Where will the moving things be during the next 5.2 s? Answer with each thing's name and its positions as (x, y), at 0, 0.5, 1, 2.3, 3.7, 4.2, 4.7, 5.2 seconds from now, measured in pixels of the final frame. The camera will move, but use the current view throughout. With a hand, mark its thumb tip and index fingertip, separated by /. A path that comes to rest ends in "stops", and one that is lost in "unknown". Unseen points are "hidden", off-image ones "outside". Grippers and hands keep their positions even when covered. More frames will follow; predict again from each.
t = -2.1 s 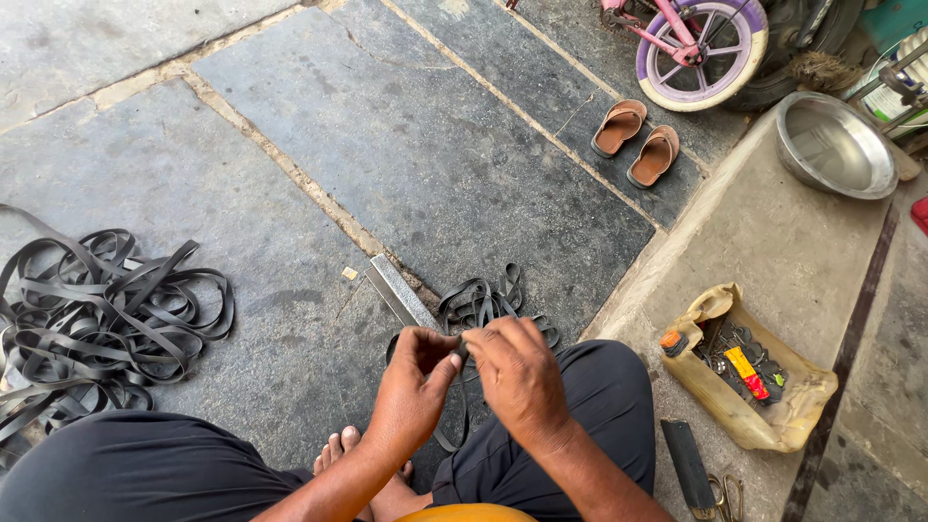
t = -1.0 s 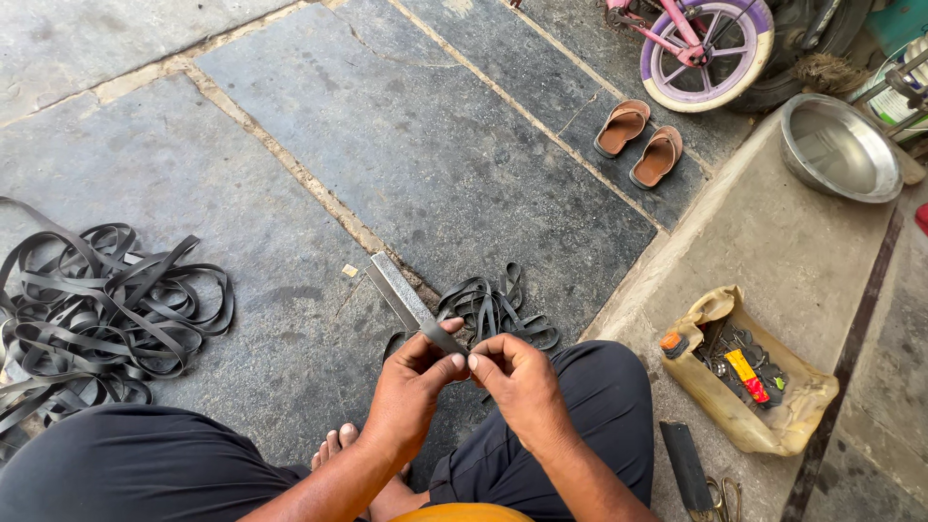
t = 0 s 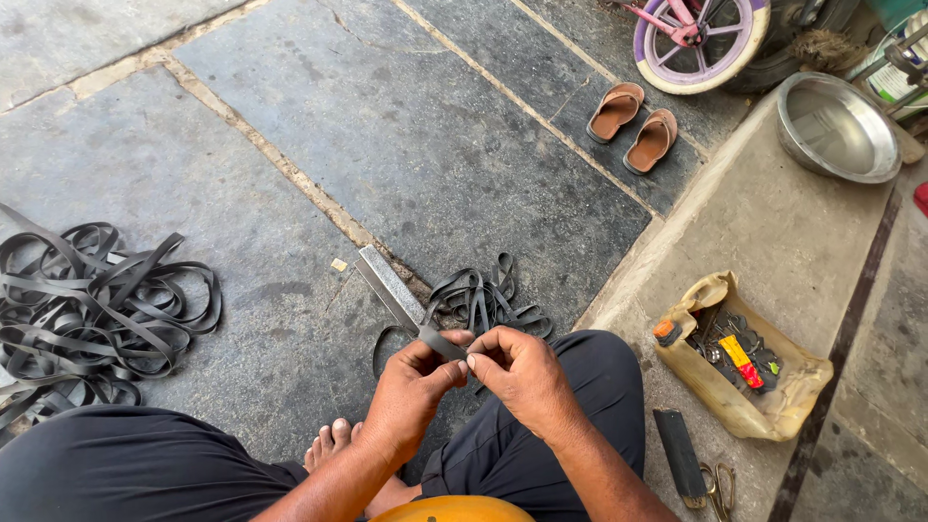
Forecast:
black rubber strip: (445, 345) (444, 345) (451, 348) (445, 358) (455, 345) (438, 336) (431, 332) (437, 337)
large brass-handled scissors: (713, 484) (713, 484) (713, 484) (777, 520) (688, 420) (502, 387) (490, 378) (501, 387)
left hand: (466, 364)/(467, 335) (459, 361)/(459, 333) (455, 363)/(457, 349) (425, 366)/(437, 354) (470, 358)/(472, 336) (461, 349)/(453, 332) (459, 348)/(447, 337) (461, 354)/(454, 342)
right hand: (472, 359)/(472, 356) (474, 364)/(475, 356) (493, 378)/(486, 363) (773, 515)/(771, 506) (658, 461)/(679, 439) (496, 453)/(523, 401) (489, 435)/(509, 397) (513, 420)/(525, 405)

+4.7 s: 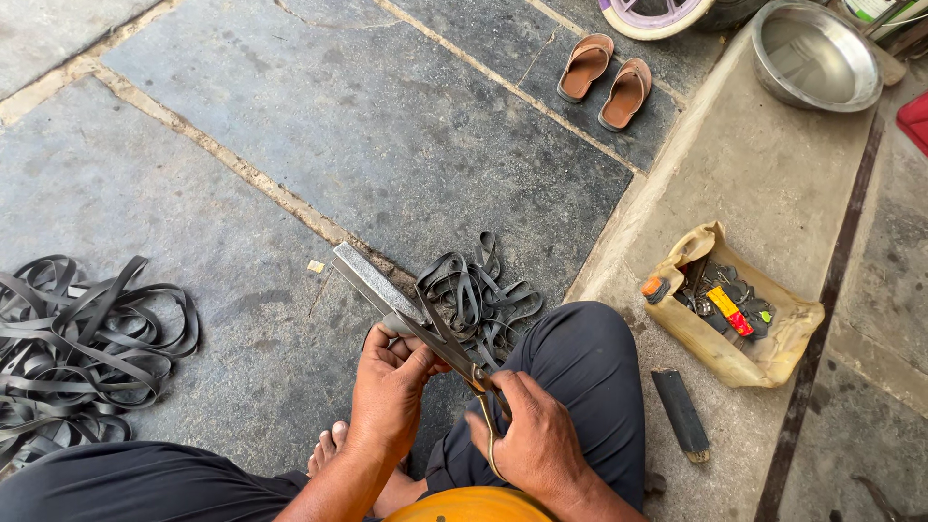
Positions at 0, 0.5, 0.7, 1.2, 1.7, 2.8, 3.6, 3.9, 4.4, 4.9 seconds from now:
black rubber strip: (402, 328) (409, 331) (419, 332) (408, 348) (187, 275) hidden hidden hidden hidden hidden
black rubber strip: hidden hidden hidden hidden hidden (458, 289) (399, 303) (366, 330) (305, 363) (206, 368)
large brass-handled scissors: (465, 367) (479, 374) (597, 366) (655, 441) (661, 449) (644, 442) hidden hidden hidden hidden
left hand: (432, 340)/(420, 330) (435, 345)/(428, 334) (429, 340)/(432, 346) (394, 340)/(406, 352) (331, 431)/(352, 411) (349, 409)/(350, 373) (362, 334)/(359, 343) (265, 359)/(261, 363) (117, 351)/(120, 392) (16, 374)/(25, 402)
right hand: (471, 423)/(488, 383) (496, 404)/(507, 387) (575, 380)/(598, 370) (646, 479)/(678, 459) (667, 495)/(673, 454) (445, 331)/(447, 322) (452, 307)/(434, 283) (473, 310)/(473, 305) (436, 347)/(436, 352) (533, 307)/(533, 312)

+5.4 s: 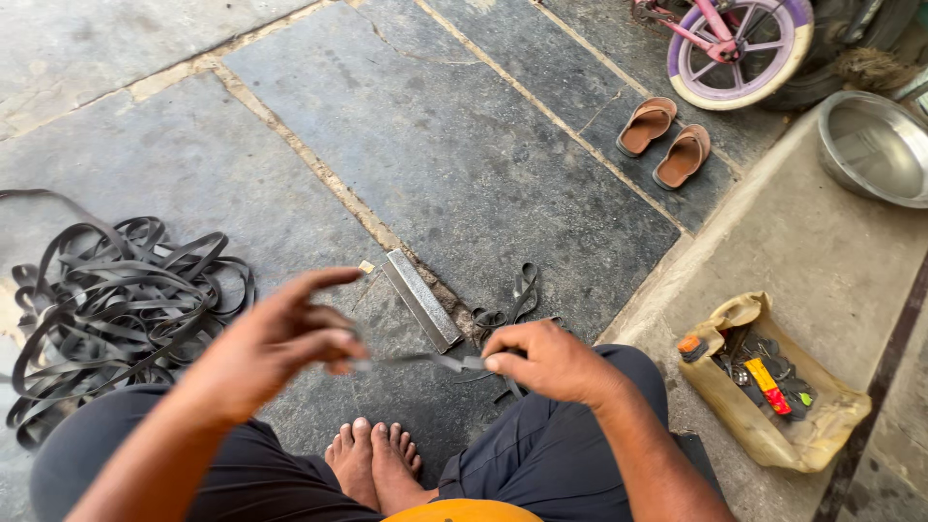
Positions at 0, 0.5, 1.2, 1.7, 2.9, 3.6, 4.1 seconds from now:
black rubber strip: (428, 360) (460, 396) (420, 354) (437, 370) (465, 359) stops
left hand: (335, 334)/(351, 297) (443, 395)/(444, 393) (355, 375)/(353, 376) (379, 386)/(370, 382) (420, 379)/(413, 383) (452, 371)/(461, 365) (460, 361)/(469, 362)
right hand: (492, 364)/(491, 362) (461, 382)/(459, 380) (491, 370)/(490, 370) (487, 371)/(492, 374) (516, 341)/(515, 341) (487, 342)/(489, 333) (475, 358)/(473, 335)

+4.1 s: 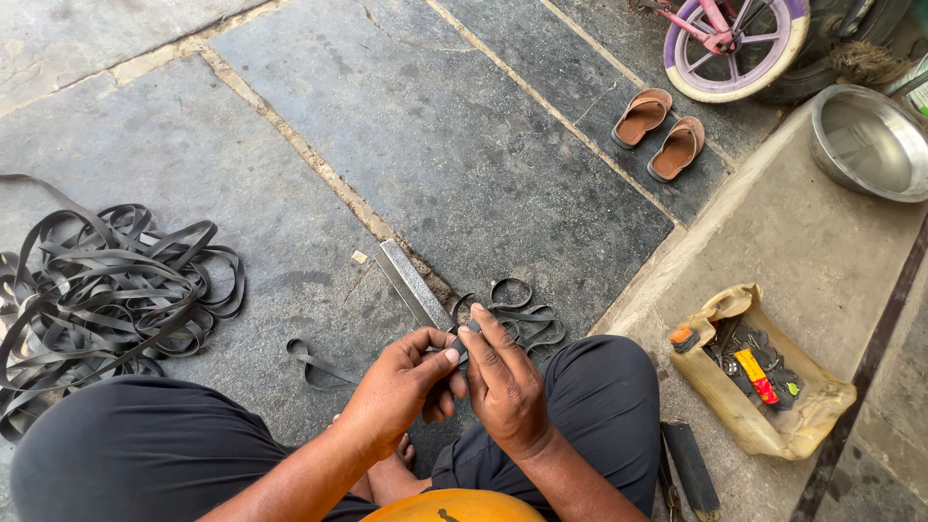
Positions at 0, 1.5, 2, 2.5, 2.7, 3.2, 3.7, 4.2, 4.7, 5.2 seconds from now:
black rubber strip: (455, 348) (455, 345) (475, 340) (476, 288) (465, 290) (452, 297) (414, 310) (418, 424) (424, 372) (455, 357)
left hand: (451, 352)/(460, 354) (454, 347)/(453, 355) (450, 383)/(434, 369) (204, 315)/(215, 297) (115, 297)/(117, 275) (118, 289)/(38, 228) (114, 316)/(68, 277) (115, 324)/(79, 289) (413, 311)/(435, 320) (449, 365)/(466, 381)
right hand: (465, 349)/(464, 326) (462, 345)/(457, 341) (526, 298)/(518, 299) (722, 257)/(721, 255) (739, 255)/(743, 253) (711, 264)/(717, 265) (691, 274)/(688, 274) (453, 370)/(446, 368) (429, 394)/(422, 386) (461, 359)/(451, 359)

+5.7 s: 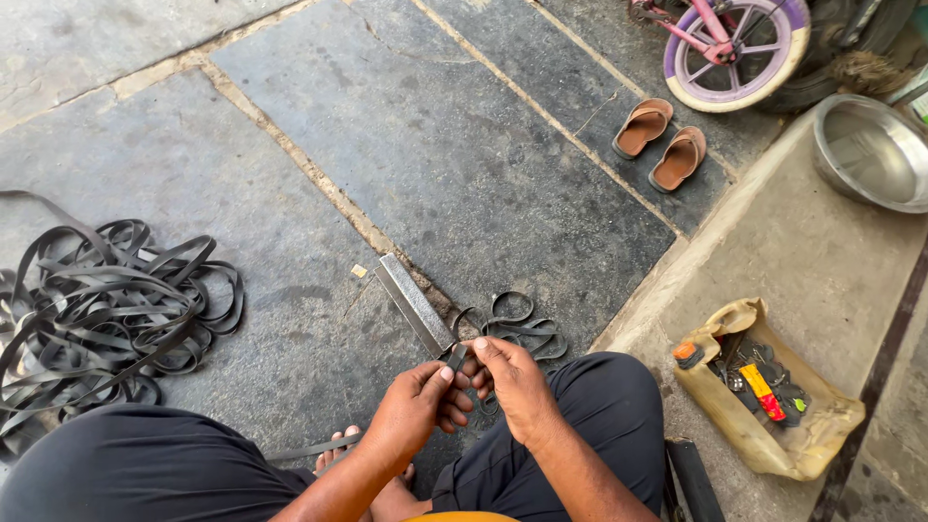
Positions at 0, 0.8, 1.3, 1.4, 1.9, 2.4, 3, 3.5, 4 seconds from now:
black rubber strip: (457, 358) (467, 372) (476, 390) (464, 383) (459, 361) (459, 356) (452, 374) (464, 353) (464, 357)
dark sanding block: (693, 481) (693, 481) (693, 481) (693, 481) (695, 429) (557, 373) (474, 417) (507, 385) (492, 401)
left hand: (446, 370)/(464, 385) (456, 380)/(469, 387) (467, 394)/(475, 401) (460, 386)/(467, 395) (459, 374)/(466, 356) (448, 369)/(457, 354) (457, 373)/(465, 363) stops
right hand: (478, 341)/(461, 358) (472, 365)/(473, 368) (544, 377)/(542, 372) (628, 369)/(625, 368) (676, 433)/(710, 431) (545, 367)/(545, 347) (465, 398)/(500, 330) (508, 356)/(546, 296) (505, 368)/(537, 311)

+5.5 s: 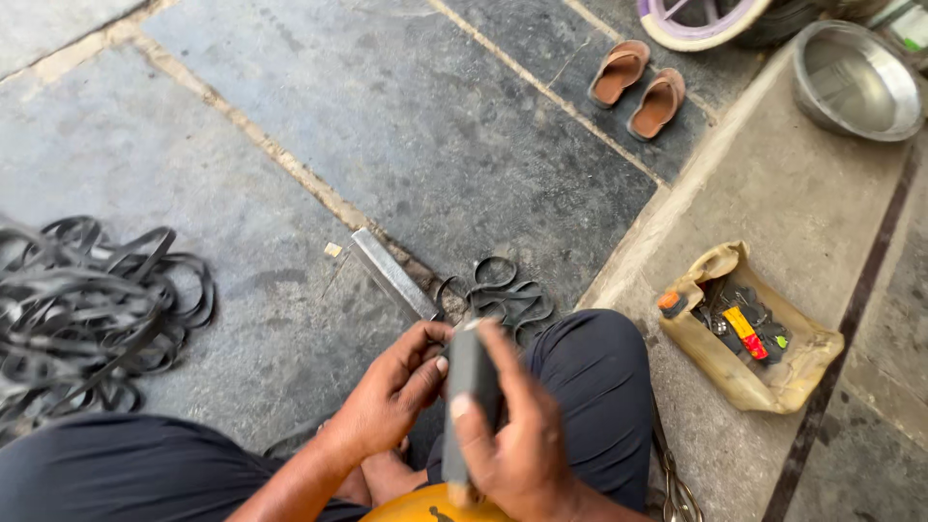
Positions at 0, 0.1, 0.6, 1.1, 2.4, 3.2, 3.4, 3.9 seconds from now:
black rubber strip: (442, 352) (444, 355) (452, 356) (454, 359) (447, 362) (457, 352) (459, 366) (466, 371)
dark sanding block: (468, 409) (472, 361) (484, 330) (489, 321) (473, 413) (520, 335) (488, 359) (500, 337)
left hand: (446, 365)/(461, 343) (449, 370)/(464, 348) (453, 371)/(468, 352) (459, 371)/(469, 362) (452, 369)/(469, 353) (447, 374)/(468, 341) (459, 380)/(478, 348) (467, 387)/(487, 353)
right hand: (481, 363)/(511, 297) (480, 338)/(507, 281) (487, 320)/(514, 268) (493, 307)/(524, 257) (476, 370)/(505, 301) (522, 325)/(556, 274) (493, 336)/(517, 283) (507, 323)/(534, 271)

